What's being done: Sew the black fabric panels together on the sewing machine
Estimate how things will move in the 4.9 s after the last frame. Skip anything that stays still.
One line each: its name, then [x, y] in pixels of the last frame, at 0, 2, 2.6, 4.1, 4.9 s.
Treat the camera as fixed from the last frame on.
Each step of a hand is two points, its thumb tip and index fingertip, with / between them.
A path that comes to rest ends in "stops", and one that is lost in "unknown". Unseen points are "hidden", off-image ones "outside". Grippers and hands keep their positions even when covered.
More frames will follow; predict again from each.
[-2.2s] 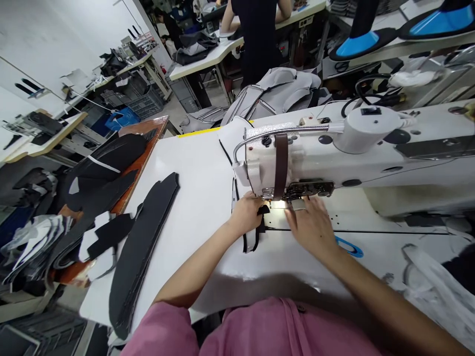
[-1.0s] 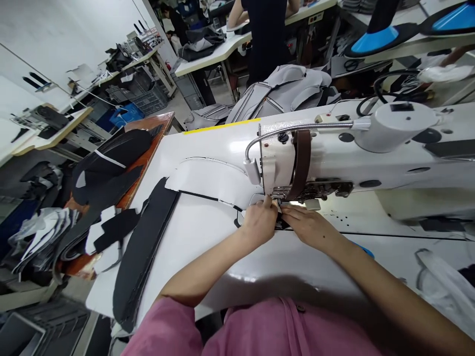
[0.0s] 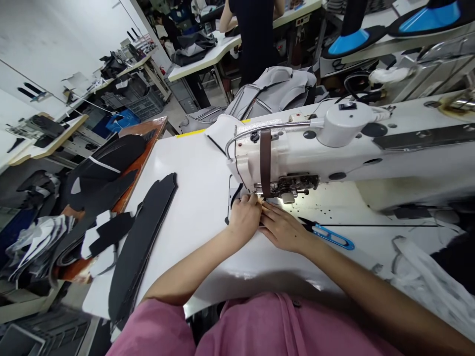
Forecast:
grey-backed sewn fabric panel: [229, 143] [58, 199] outside outside hidden
black panel with orange piping: hidden [138, 152] [194, 262] [197, 256] [212, 280]
long curved black fabric strip: [141, 245] [141, 245] [141, 245] [133, 223] [199, 232]
left hand: [256, 208]/[257, 207] [49, 240]/[25, 221] [141, 209]/[141, 206] [161, 200]/[151, 192] [248, 221]/[255, 209]
right hand: [261, 227]/[255, 217] [210, 191]/[203, 155] [226, 203]/[212, 201] [235, 212]/[222, 207] [260, 243]/[251, 240]

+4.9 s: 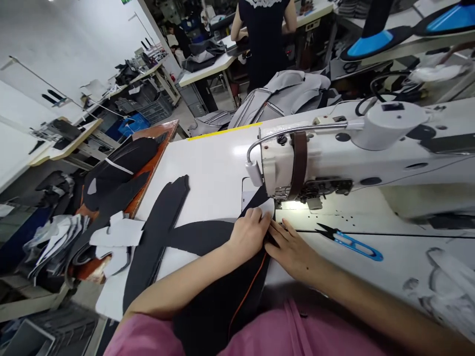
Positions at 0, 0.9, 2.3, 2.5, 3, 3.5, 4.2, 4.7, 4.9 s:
black panel with orange piping: [226, 287] [229, 285] [235, 286] [234, 287] [237, 286] [240, 280] [238, 273] [237, 267] [237, 260]
long curved black fabric strip: [214, 235] [214, 230] [220, 224] [221, 224] [221, 224] [227, 219] [234, 216] [242, 215] [250, 206]
left hand: [265, 225]/[271, 213] [252, 216]/[260, 202] [269, 220]/[275, 218] [274, 221]/[276, 216] [274, 222]/[277, 215] [275, 220]/[277, 209] [277, 220]/[276, 213] [277, 220]/[277, 213] [273, 222]/[277, 210]
right hand: [277, 249]/[267, 246] [276, 248]/[270, 247] [278, 248]/[269, 243] [279, 250]/[268, 241] [280, 251]/[267, 242] [285, 247]/[277, 246] [281, 246]/[272, 239] [283, 243]/[274, 231] [283, 244]/[275, 233]

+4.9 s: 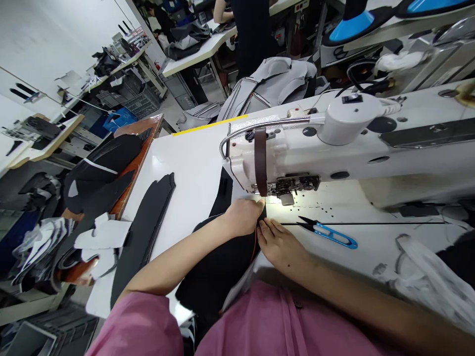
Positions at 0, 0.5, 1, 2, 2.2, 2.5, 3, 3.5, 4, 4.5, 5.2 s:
black panel with orange piping: [223, 255] [226, 207] [229, 196] [224, 179] [221, 175] [215, 172] [204, 174] [178, 183] [160, 177] [155, 247] [155, 247]
long curved black fabric strip: [234, 203] [239, 187] [237, 181] [224, 157] [224, 157] [212, 159] [201, 164] [188, 170] [156, 161] [167, 198] [167, 198]
small notched black-and-white fabric piece: hidden hidden hidden hidden hidden hidden [84, 247] [87, 245] [38, 228] [96, 223] [121, 240]
small notched black-and-white fabric piece: hidden hidden hidden hidden hidden hidden hidden [96, 244] [51, 226] [137, 209] [154, 233]
left hand: [255, 217]/[260, 205] [258, 216]/[260, 212] [252, 220]/[261, 208] [255, 198]/[258, 200] [253, 197]/[254, 202] [254, 195]/[254, 198] [254, 194]/[254, 198] [103, 253]/[112, 239] [59, 239]/[64, 235] [163, 216]/[166, 219] [170, 225]/[173, 229]
right hand: [265, 238]/[257, 228] [269, 242]/[261, 245] [253, 263]/[257, 234] [257, 258]/[246, 226] [248, 251]/[242, 216] [240, 237]/[240, 209] [243, 229]/[241, 209] [196, 202]/[191, 181] [183, 174]/[185, 171] [159, 215]/[170, 216] [179, 218]/[183, 221]

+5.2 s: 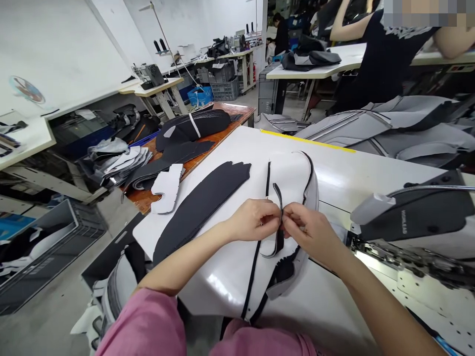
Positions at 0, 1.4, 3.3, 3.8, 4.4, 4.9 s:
black panel with orange piping: [286, 242] [286, 242] [286, 242] [286, 242] [328, 232] [347, 233]
small notched black-and-white fabric piece: [278, 220] [266, 237] [256, 214] [276, 208] [344, 235] [359, 238]
small notched black-and-white fabric piece: [275, 223] [265, 248] [143, 177] [162, 182] stops
left hand: [273, 220]/[274, 226] [275, 230]/[266, 235] [151, 163]/[145, 167] [251, 209]/[269, 196] [341, 250]/[334, 231] [346, 235]/[350, 233]
right hand: [285, 219]/[287, 225] [279, 231]/[279, 240] [285, 218]/[287, 222] [287, 227]/[276, 222] [344, 285]/[329, 276] [359, 275]/[344, 270]

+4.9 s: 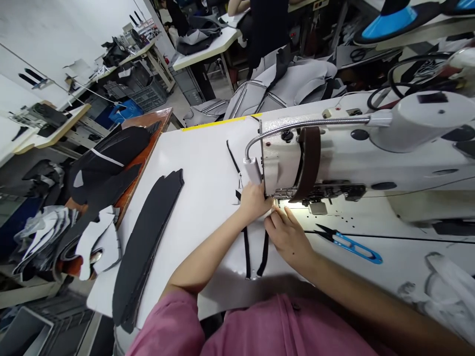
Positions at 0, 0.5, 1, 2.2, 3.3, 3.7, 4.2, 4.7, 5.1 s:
black panel with orange piping: [252, 198] [252, 199] [258, 208] [259, 207] [256, 194] [255, 189] [252, 185] [248, 170] [229, 180]
small notched black-and-white fabric piece: [254, 200] [255, 201] [255, 205] [260, 212] [262, 208] [266, 208] [269, 209] [264, 209] [265, 217]
left hand: [266, 195]/[268, 191] [269, 198]/[270, 199] [259, 209]/[261, 198] [279, 224]/[275, 225] [271, 211]/[275, 212] [269, 209]/[273, 210] [271, 208]/[272, 206] [264, 202]/[267, 203] [273, 215]/[274, 213]
right hand: [276, 224]/[269, 224] [276, 227]/[270, 225] [278, 236]/[268, 225] [279, 247]/[273, 233] [278, 234]/[274, 215] [277, 234]/[273, 214] [290, 220]/[292, 211] [282, 222]/[272, 216] [288, 227]/[280, 227]

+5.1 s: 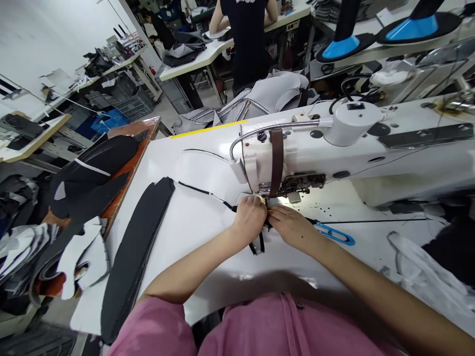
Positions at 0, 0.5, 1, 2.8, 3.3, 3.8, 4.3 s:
black panel with orange piping: [219, 180] [217, 175] [224, 158] hidden hidden outside hidden
black panel with orange piping: hidden hidden hidden hidden [463, 288] [191, 270] [192, 270]

